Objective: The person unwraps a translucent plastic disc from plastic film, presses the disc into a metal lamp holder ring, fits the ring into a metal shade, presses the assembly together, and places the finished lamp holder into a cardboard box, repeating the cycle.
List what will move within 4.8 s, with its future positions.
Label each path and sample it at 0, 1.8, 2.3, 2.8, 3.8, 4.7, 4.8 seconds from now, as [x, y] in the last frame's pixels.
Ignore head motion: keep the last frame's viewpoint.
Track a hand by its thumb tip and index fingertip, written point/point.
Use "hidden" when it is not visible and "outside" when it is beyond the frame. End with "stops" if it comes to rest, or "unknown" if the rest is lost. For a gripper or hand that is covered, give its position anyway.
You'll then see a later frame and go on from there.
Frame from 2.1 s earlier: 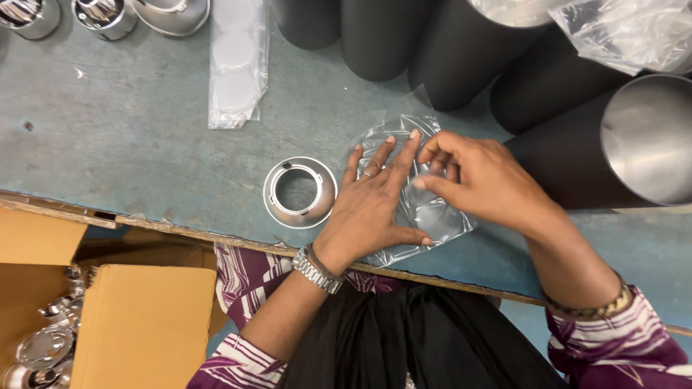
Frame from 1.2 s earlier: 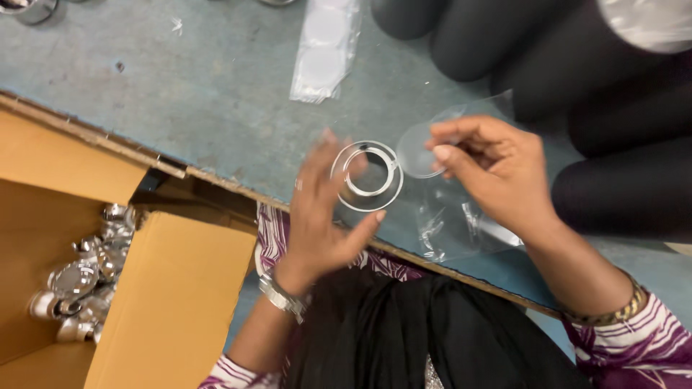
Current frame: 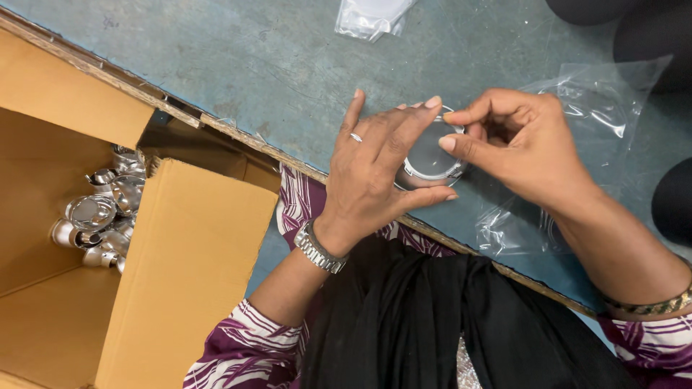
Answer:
silver metal shade: [430, 157] [418, 153] [418, 186] [427, 162] [419, 169] [432, 165] [432, 164]
chrome lamp holder ring: hidden hidden [423, 154] [521, 105] [432, 154] [442, 155] [441, 152]
right hand: [446, 145]/[450, 128] [440, 132]/[441, 115] [426, 209]/[462, 122] [520, 159]/[582, 52] [427, 197]/[457, 97] [458, 188]/[459, 72] [456, 190]/[455, 78]

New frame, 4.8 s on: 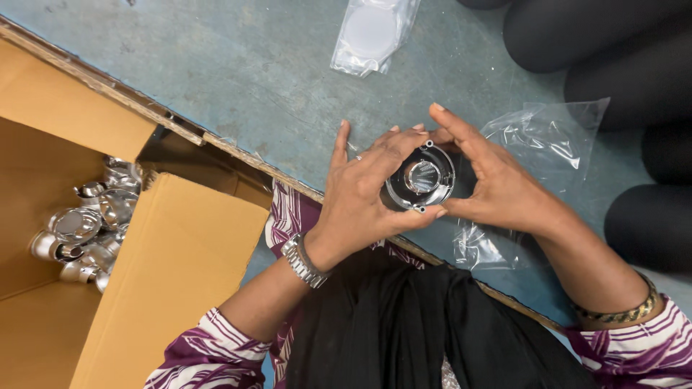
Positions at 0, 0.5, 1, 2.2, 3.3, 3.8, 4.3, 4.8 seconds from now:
silver metal shade: [413, 186] [453, 179] [428, 194] hidden hidden hidden hidden hidden
clear plastic film: [530, 173] [530, 173] [530, 173] [530, 173] [530, 173] [530, 173] [524, 196] [523, 198]
chrome lamp holder ring: [422, 176] [472, 133] [431, 150] hidden hidden hidden hidden hidden
silver metal shade: outside outside outside outside outside [422, 190] [435, 185] [435, 185]
left hand: [439, 216]/[421, 137] [456, 233]/[420, 128] [467, 221]/[413, 143] [123, 186]/[52, 174] outside [406, 166]/[389, 162] [525, 262]/[505, 203] [520, 251]/[516, 244]
right hand: [435, 211]/[433, 111] [465, 215]/[482, 92] [479, 224]/[472, 136] [423, 188]/[406, 179] [440, 147]/[413, 153] [552, 205]/[516, 185] [540, 180]/[542, 163] [525, 181]/[520, 172]

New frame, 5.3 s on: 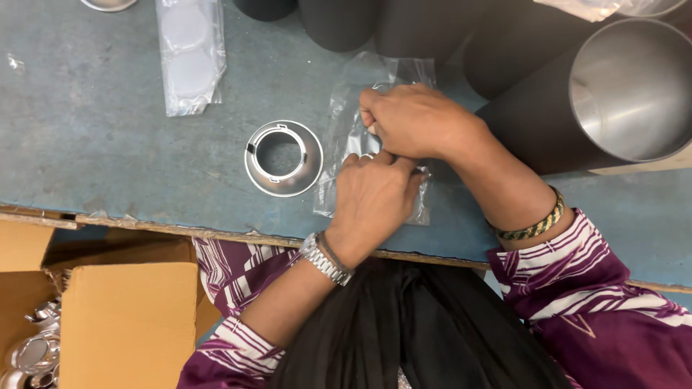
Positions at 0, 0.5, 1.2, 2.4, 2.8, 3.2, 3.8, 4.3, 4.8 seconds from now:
clear plastic film: [376, 140] [379, 138] [380, 137] [384, 140] [374, 156] [386, 146] [398, 140] [398, 146] [397, 147]
translucent plastic disc: [405, 195] [405, 195] [405, 195] [405, 195] [405, 195] [405, 195] [389, 207] [388, 212] [384, 216]
left hand: [423, 177]/[409, 169] [404, 180]/[428, 168] [406, 181]/[406, 171] [407, 243]/[411, 229] [409, 276]/[403, 258] [402, 231]/[384, 156] [406, 246]/[386, 144] [405, 251]/[383, 144] [404, 253]/[383, 146]
right hand: [379, 126]/[376, 116] [379, 130]/[375, 115] [382, 124]/[374, 112] [382, 125]/[375, 114] [383, 122]/[376, 111] [405, 154]/[402, 138] [412, 220]/[407, 172] [415, 223]/[404, 174] [412, 226]/[401, 179]

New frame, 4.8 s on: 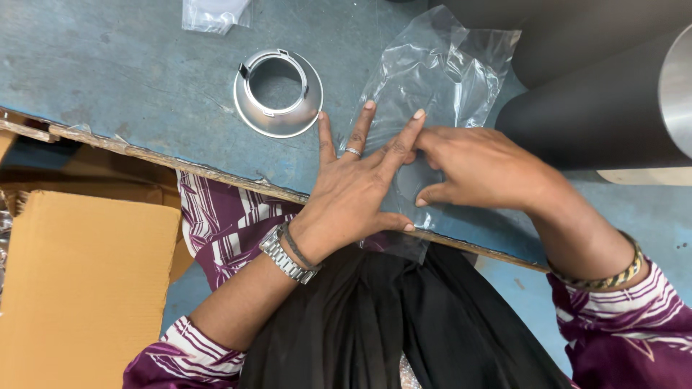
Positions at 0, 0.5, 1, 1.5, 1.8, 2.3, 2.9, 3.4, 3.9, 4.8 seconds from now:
clear plastic film: [427, 119] [427, 117] [427, 114] [436, 119] [446, 131] [368, 176] outside outside outside outside
silver metal shade: [278, 93] [278, 93] [278, 93] [278, 93] [278, 93] [278, 93] [278, 93] [278, 93] [278, 93] [337, 112]
translucent plastic disc: [411, 186] [407, 189] [409, 185] [450, 195] [444, 183] [471, 179] [418, 204] [419, 199] [433, 178] [352, 98]
left hand: [407, 232]/[415, 114] [407, 231]/[414, 110] [408, 231]/[416, 109] [409, 230]/[420, 148] [412, 218]/[416, 167] [335, 160]/[334, 123] outside [641, 10]/outside [343, 78]/outside [350, 160]/[317, 40]
right hand: [421, 206]/[416, 156] [422, 209]/[411, 157] [409, 206]/[413, 158] [476, 193]/[464, 191] [479, 195]/[462, 182] [479, 184]/[490, 157] [433, 206]/[430, 185] [435, 200]/[430, 180] [446, 174]/[443, 139] [346, 68]/[344, 60]

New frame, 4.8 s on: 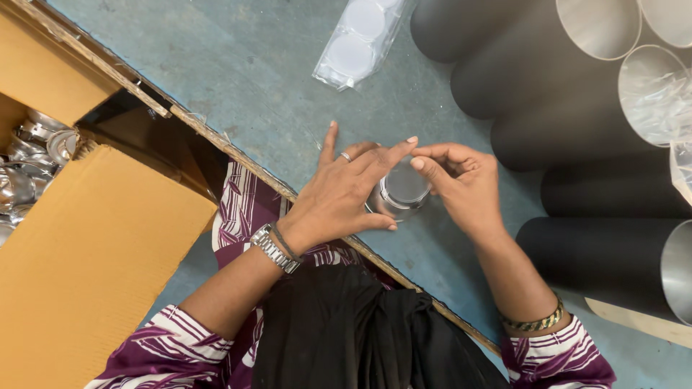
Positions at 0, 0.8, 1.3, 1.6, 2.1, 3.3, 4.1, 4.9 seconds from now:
silver metal shade: [400, 191] [400, 191] [397, 190] [399, 188] [392, 189] [392, 189] [388, 184] [392, 188]
chrome lamp holder ring: hidden hidden hidden hidden hidden [431, 195] [436, 171] [436, 172]
left hand: [392, 232]/[411, 137] [395, 232]/[412, 143] [395, 229]/[396, 184] [396, 224]/[392, 188] outside [411, 240]/[397, 144] [394, 218]/[395, 129] [390, 217]/[401, 135]
right hand: [416, 160]/[415, 152] [409, 170]/[414, 165] [407, 177]/[415, 156] [408, 176]/[413, 151] [448, 152]/[428, 141] [395, 223]/[422, 170] [409, 202]/[442, 133] [391, 208]/[411, 147]

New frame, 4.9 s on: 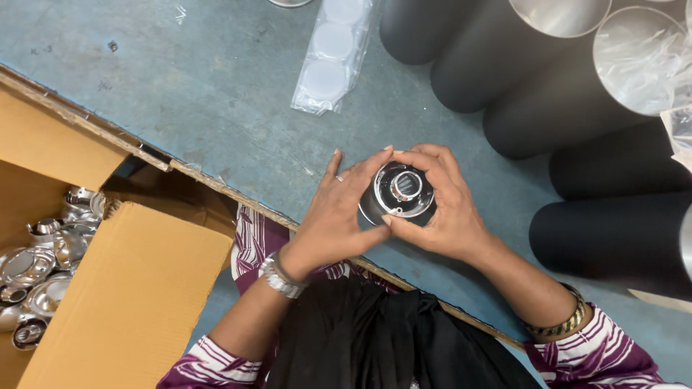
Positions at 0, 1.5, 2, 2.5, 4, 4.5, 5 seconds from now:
silver metal shade: [387, 199] [411, 194] [386, 181] [394, 218] [443, 221] [444, 187] [408, 195]
chrome lamp holder ring: [403, 188] [413, 178] [390, 127] [386, 162] [438, 151] [437, 124] [405, 140]
left hand: [391, 228]/[386, 145] [428, 210]/[402, 142] [411, 224]/[358, 111] [448, 253]/[381, 152] [451, 236]/[436, 137] [345, 198]/[390, 119] [375, 219]/[369, 125]
right hand: [391, 218]/[399, 155] [404, 230]/[446, 130] [472, 197]/[427, 104] [470, 183]/[405, 139] [498, 172]/[460, 142] [539, 107]/[482, 109] [499, 140]/[436, 119]

